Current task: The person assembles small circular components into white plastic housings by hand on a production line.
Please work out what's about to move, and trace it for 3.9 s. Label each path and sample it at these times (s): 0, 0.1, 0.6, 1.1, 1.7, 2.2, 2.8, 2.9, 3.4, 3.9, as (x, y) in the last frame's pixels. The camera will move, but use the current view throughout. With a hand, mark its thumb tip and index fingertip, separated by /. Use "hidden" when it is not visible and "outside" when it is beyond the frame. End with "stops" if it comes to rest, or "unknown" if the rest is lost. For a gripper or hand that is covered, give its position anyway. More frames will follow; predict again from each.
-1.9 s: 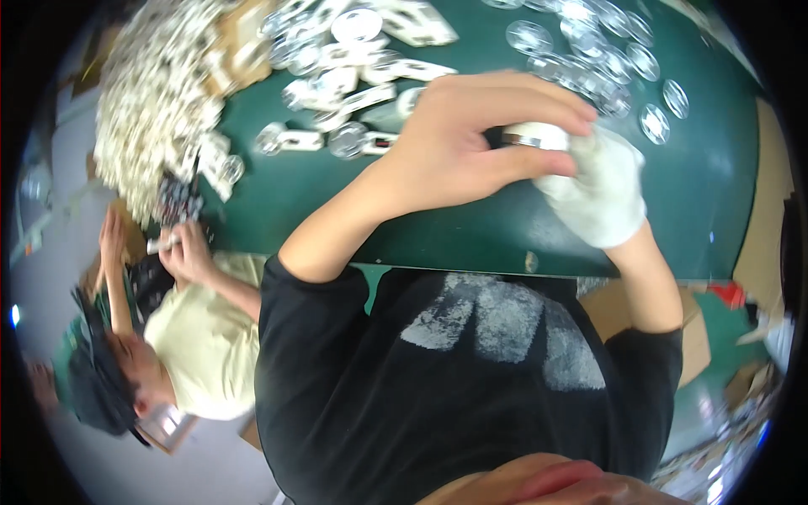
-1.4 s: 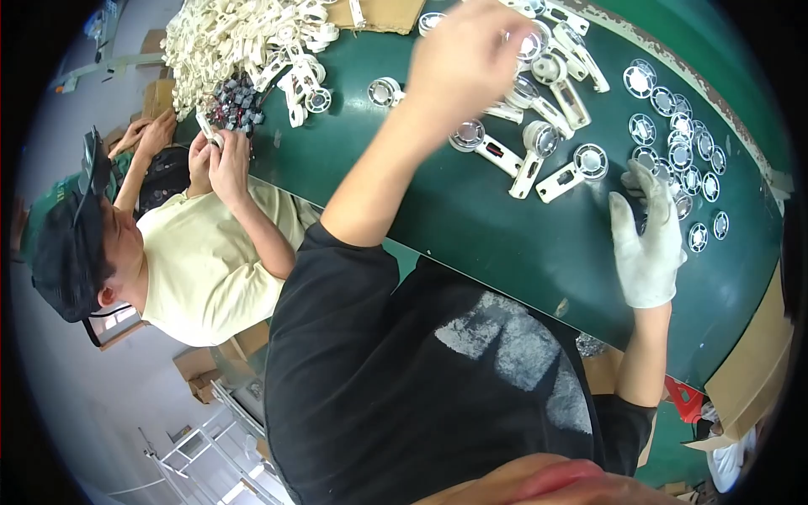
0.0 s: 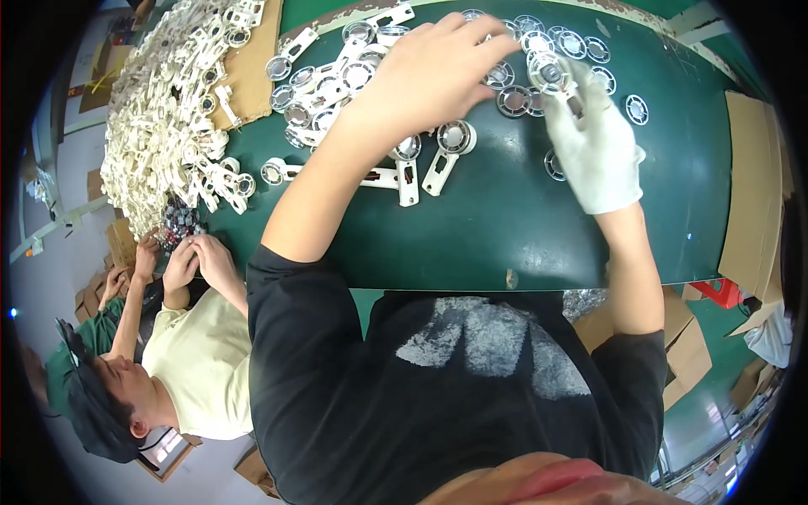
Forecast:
white plastic housing: (555, 78) (573, 71) (563, 92) (527, 133) (530, 138) (531, 150) (518, 154) (510, 153) (224, 181) (238, 167)
round chrome cap: hidden hidden (488, 45) (513, 121) (517, 128) (520, 142) (516, 163) (508, 163) hidden hidden
left hand: (490, 88)/(525, 53) (481, 86)/(516, 61) (513, 58)/(515, 37) (515, 160)/(519, 129) (509, 160)/(531, 110) (508, 165)/(518, 127) (515, 166)/(534, 134) (506, 163)/(524, 137) (239, 148)/(217, 153) (254, 179)/(228, 166)
right hand: (549, 98)/(566, 66) (563, 86)/(577, 58) (554, 102)/(564, 71) (522, 147)/(527, 107) (525, 145)/(533, 110) (520, 165)/(527, 155) (495, 176)/(500, 145) (492, 181)/(502, 147) (512, 152)/(505, 113) (504, 159)/(500, 119)

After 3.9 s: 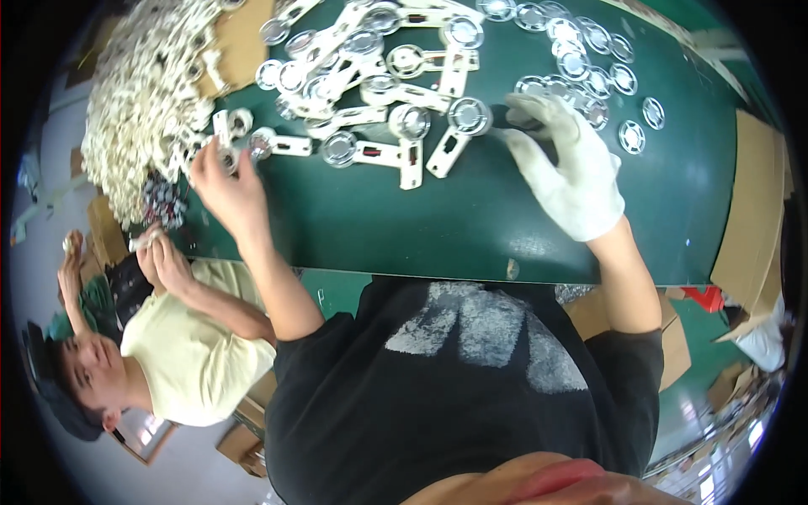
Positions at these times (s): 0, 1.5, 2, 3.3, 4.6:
white plastic housing: (225, 136) (283, 119) stops
white plastic housing: hidden (553, 126) (567, 139) hidden hidden
left hand: (241, 149)/(214, 134) (524, 140)/(541, 112) (521, 134)/(557, 119) (243, 142)/(223, 114) (547, 111)/(567, 73)
right hand: (517, 144)/(517, 102) (550, 135)/(554, 109) (535, 150)/(538, 133) (544, 124)/(540, 91) (617, 84)/(615, 78)

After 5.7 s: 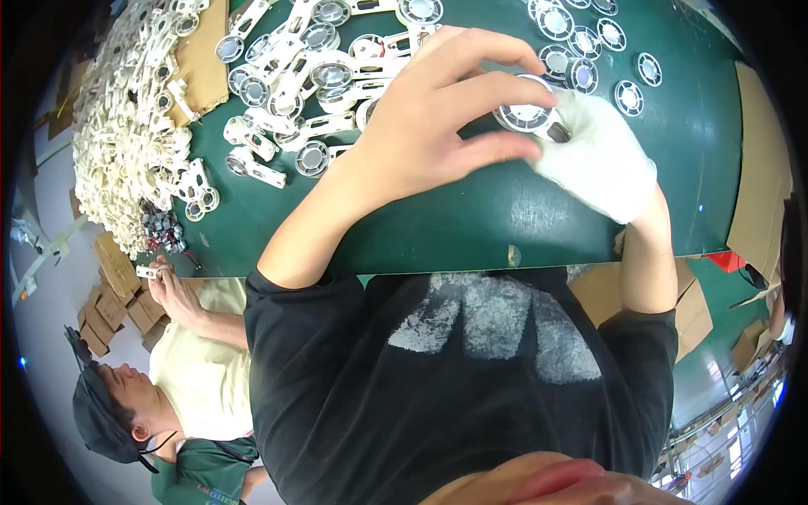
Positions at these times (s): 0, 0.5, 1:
round chrome cap: (524, 104) (529, 104) (526, 122)
left hand: (515, 138)/(547, 96) (519, 137)/(531, 83) (544, 148)/(562, 86)
right hand: (525, 139)/(524, 122) (525, 142)/(519, 123) (511, 144)/(496, 117)

